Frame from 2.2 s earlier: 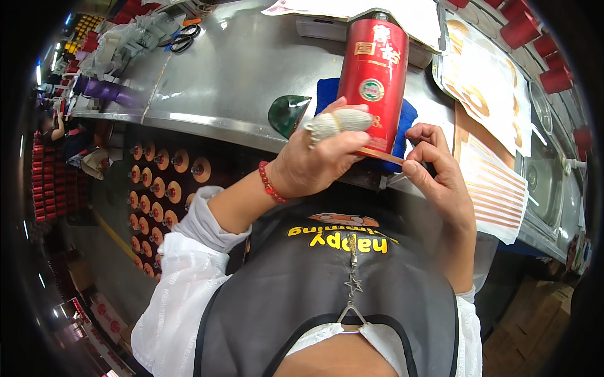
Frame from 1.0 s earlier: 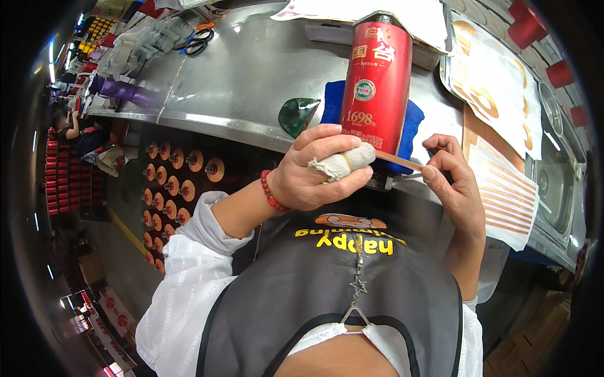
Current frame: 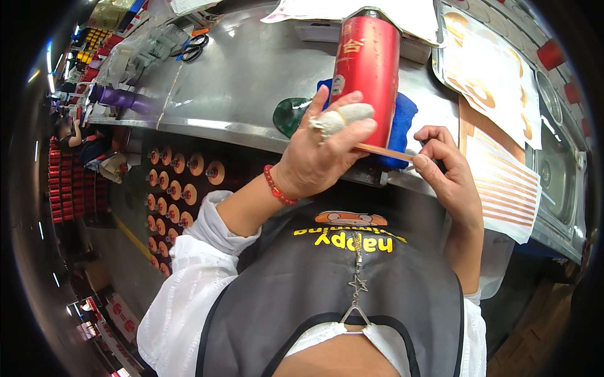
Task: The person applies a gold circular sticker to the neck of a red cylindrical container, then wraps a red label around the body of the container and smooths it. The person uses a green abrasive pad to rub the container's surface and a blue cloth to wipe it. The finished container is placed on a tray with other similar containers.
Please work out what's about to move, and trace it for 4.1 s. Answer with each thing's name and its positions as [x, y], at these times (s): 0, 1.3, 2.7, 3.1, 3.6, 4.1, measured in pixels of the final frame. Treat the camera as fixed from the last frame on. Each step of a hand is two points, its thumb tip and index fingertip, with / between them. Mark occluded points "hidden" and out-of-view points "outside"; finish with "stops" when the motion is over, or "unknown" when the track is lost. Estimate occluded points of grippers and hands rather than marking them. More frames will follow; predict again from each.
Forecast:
thin gold sticker strip: [381, 151] [394, 155] [389, 151] [360, 145] [368, 148] [367, 147]
left hand: [364, 147]/[374, 127] [362, 162]/[378, 164] [358, 166]/[375, 164] [345, 147]/[334, 101] [359, 138]/[340, 85] [364, 138]/[342, 83]
right hand: [415, 162]/[422, 168] [411, 162]/[419, 169] [402, 159]/[409, 163] [400, 160]/[406, 154] [388, 164]/[395, 144] [387, 164]/[395, 143]

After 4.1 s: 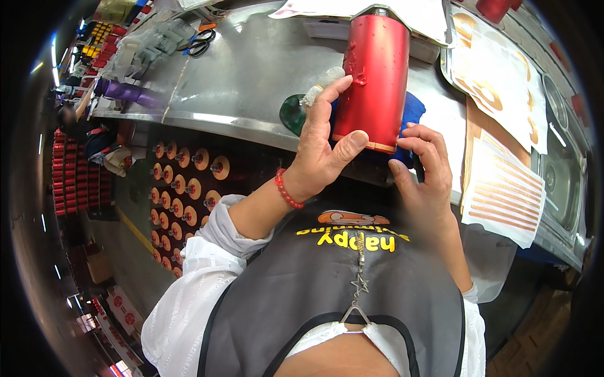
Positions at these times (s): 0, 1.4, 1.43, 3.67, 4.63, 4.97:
red bottle with gold lettering and gold shoulder: [374, 81] [373, 81] [372, 81] [377, 71] [370, 76] [392, 82]
thin gold sticker strip: [374, 146] [377, 147] [377, 147] [376, 148] [359, 144] [389, 133]
dark green rectangular pad: hidden hidden hidden [402, 170] [405, 173] [375, 175]
left hand: [370, 136]/[349, 81] [364, 138]/[344, 82] [363, 138]/[342, 83] [382, 154]/[391, 104] [346, 145]/[333, 91] [398, 10]/[407, 24]
right hand: [393, 163]/[401, 142] [393, 163]/[403, 141] [392, 163]/[402, 141] [401, 154]/[405, 146] [406, 160]/[408, 149] [394, 149]/[412, 103]

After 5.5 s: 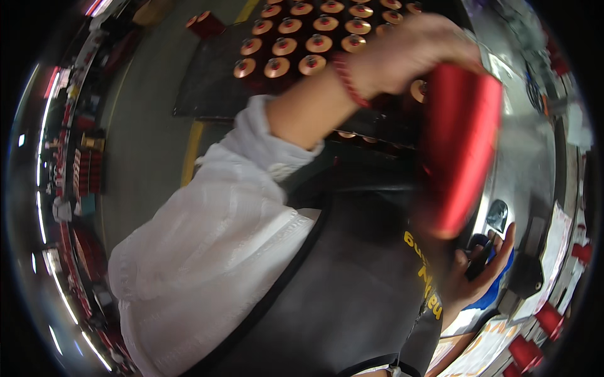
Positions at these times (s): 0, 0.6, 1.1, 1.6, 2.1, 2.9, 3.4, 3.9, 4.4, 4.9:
red bottle with gold lettering and gold shoulder: [460, 146] [254, 94] [398, 109] [417, 121] [419, 120] [419, 120] [419, 120] [419, 120] [419, 120] hidden
dark green rectangular pad: [479, 261] [488, 190] [497, 237] [503, 252] [510, 290] hidden hidden hidden hidden hidden
rounded glossy green scraper: [497, 216] [497, 216] [497, 216] [497, 216] [497, 216] [497, 216] [518, 153] [524, 154] stops
plain red bottle: hidden hidden hidden hidden hidden [583, 195] [575, 223] [575, 241] [523, 215] [516, 224]
translucent white cover sheet: [555, 240] [555, 240] [555, 240] [555, 240] [555, 240] [555, 240] [555, 240] [555, 240] [555, 240] [545, 259]
left hand: [469, 55]/[476, 61] [249, 78]/[241, 75] [403, 111]/[401, 100] [420, 125]/[417, 113] [422, 94]/[426, 85] [472, 204]/[490, 202] [495, 160]/[512, 156] [532, 230]/[557, 191] [512, 232]/[544, 191] [539, 197]/[535, 195]
right hand: [465, 244]/[512, 232] [481, 177]/[494, 156] [495, 223]/[512, 209] [503, 244]/[519, 231] [513, 286]/[527, 280] unknown

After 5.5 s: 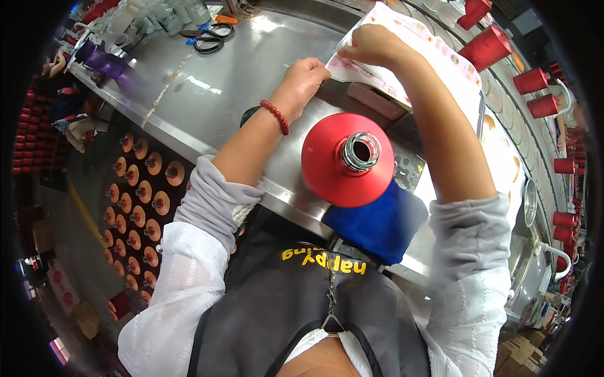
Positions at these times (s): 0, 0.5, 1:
translucent white cover sheet: [429, 62] [420, 68] [409, 72]
left hand: [329, 73]/[330, 76] [330, 74]/[332, 76] [380, 60]/[374, 52]
right hand: [347, 53]/[362, 50] [426, 52]/[426, 59] [400, 52]/[400, 55]

